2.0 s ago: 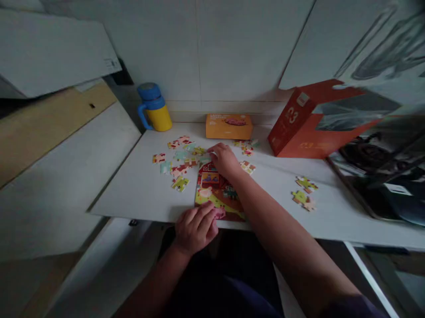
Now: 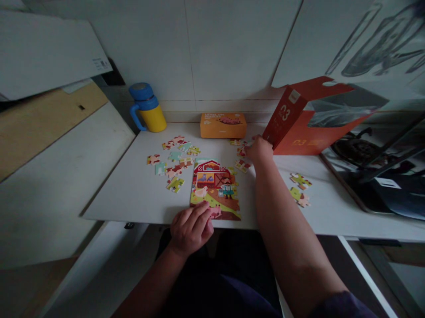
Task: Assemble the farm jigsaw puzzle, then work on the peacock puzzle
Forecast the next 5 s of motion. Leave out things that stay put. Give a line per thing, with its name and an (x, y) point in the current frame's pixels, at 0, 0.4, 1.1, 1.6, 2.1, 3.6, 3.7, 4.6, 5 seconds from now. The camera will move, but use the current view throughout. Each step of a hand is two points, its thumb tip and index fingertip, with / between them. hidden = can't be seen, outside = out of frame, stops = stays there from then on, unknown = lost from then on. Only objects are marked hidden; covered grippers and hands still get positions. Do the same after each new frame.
mint puzzle piece with red patch: (251, 144) (247, 137) (225, 158) (224, 158) (224, 158) (225, 161) (226, 160) (232, 159) hidden
left hand: (208, 219)/(213, 212) (208, 218)/(213, 211) (208, 219)/(213, 212) (208, 219)/(213, 211) (209, 219)/(213, 212) (208, 219)/(213, 212) (209, 219)/(213, 212) (209, 199)/(211, 201) (184, 151)/(189, 141)
right hand: (247, 149)/(254, 140) (246, 141)/(248, 132) (225, 159)/(220, 157) (223, 162)/(217, 159) (222, 163)/(218, 158) (228, 157)/(221, 156) (229, 154)/(223, 154) (231, 152)/(232, 155) (234, 148)/(235, 150)

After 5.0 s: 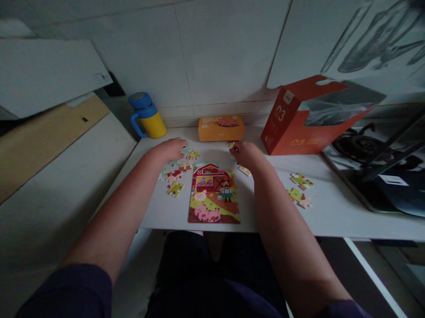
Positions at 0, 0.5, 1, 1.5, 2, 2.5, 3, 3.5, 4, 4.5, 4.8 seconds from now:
mint sky puzzle piece: (184, 150) (184, 151) (183, 149) (208, 145) (223, 160) (221, 164) (220, 163) stops
left hand: (183, 155)/(188, 146) (179, 157)/(186, 149) (181, 159)/(178, 150) (212, 154)/(208, 147) (210, 157)/(209, 159) (211, 167)/(211, 169) (211, 167)/(216, 169) stops
right hand: (232, 150)/(233, 152) (233, 148)/(234, 152) (228, 151)/(230, 157) (215, 154)/(216, 156) (227, 157)/(231, 161) (224, 162)/(229, 165) (224, 166)/(228, 162) (224, 168)/(227, 162) (225, 160)/(229, 159) (250, 139)/(255, 146) (250, 154)/(257, 159)

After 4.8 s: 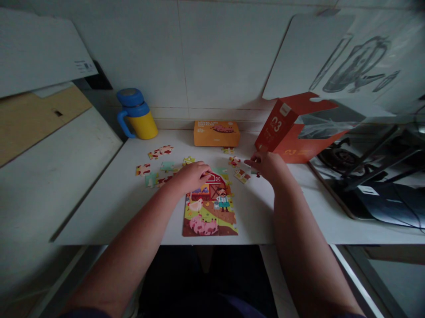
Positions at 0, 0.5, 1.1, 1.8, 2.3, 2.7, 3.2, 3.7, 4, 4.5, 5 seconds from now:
mint puzzle piece with cloud: (151, 180) (151, 180) (151, 180) (148, 178) (181, 160) (209, 180) (227, 171) (230, 171) (228, 171) (223, 172) (223, 172)
left hand: (209, 176)/(211, 177) (195, 171)/(197, 171) (155, 174)/(149, 169) (156, 180)/(149, 171) (188, 161)/(189, 150) (215, 189)/(219, 161) (209, 183)/(211, 172) (207, 181)/(205, 177) (206, 181)/(204, 178) (202, 178)/(200, 177) (161, 175)/(164, 163)
right hand: (246, 162)/(252, 167) (242, 166)/(249, 171) (245, 168)/(250, 169) (240, 173)/(242, 171) unknown

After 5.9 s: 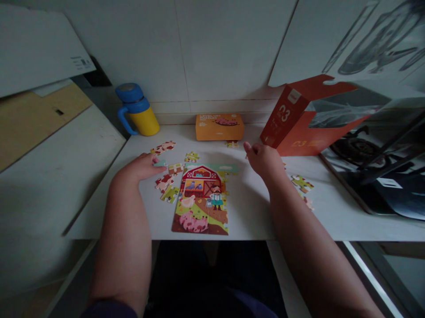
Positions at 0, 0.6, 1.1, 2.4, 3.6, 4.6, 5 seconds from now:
mint green puzzle piece: (161, 163) (198, 163) (240, 169) stops
left hand: (167, 169)/(158, 165) (197, 162)/(194, 159) (201, 165)/(200, 166) (197, 167)/(197, 169) (175, 155)/(173, 157) (171, 149)/(170, 153) (171, 149)/(169, 153)
right hand: (244, 145)/(248, 158) (219, 165)/(219, 161) (239, 163)/(238, 165) (243, 165)/(241, 165) (235, 173)/(232, 165) (161, 211)/(172, 189) (162, 207)/(170, 184)

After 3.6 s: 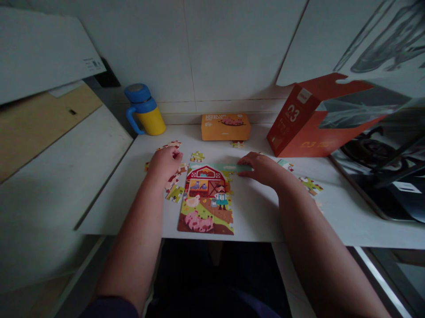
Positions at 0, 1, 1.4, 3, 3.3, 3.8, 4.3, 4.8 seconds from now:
mint puzzle piece with red patch: (285, 164) (285, 164) (285, 164) hidden (285, 164) (280, 167) (270, 165) (260, 162)
lime green puzzle piece: (175, 193) (175, 193) (169, 196) (205, 172) stops
left hand: (181, 155)/(179, 156) (177, 149)/(176, 152) (177, 149)/(176, 152) (210, 165)/(207, 167) stops
right hand: (241, 173)/(238, 165) (168, 209)/(178, 188) (169, 206)/(176, 183) unknown

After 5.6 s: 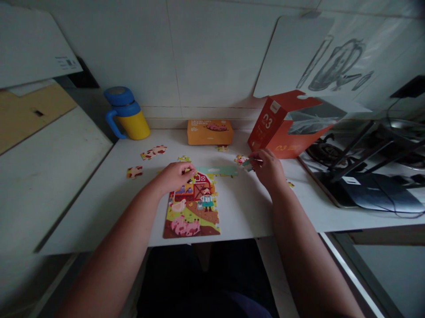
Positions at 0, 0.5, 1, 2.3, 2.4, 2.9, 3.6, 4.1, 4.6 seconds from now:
mint puzzle piece with red patch: (248, 164) (250, 160) (241, 170) stops
yellow-green patterned puzzle piece: (290, 184) (290, 184) (290, 184) (290, 184) (290, 184) (290, 184) (281, 179) (248, 181) (247, 181)
right hand: (253, 162)/(249, 160) (255, 156)/(252, 156) (247, 165)/(246, 163) (242, 168)/(242, 167) (248, 165)/(247, 165) (285, 189)/(298, 194) (277, 181)/(284, 180) (250, 176)/(251, 176) (245, 185)/(247, 180)

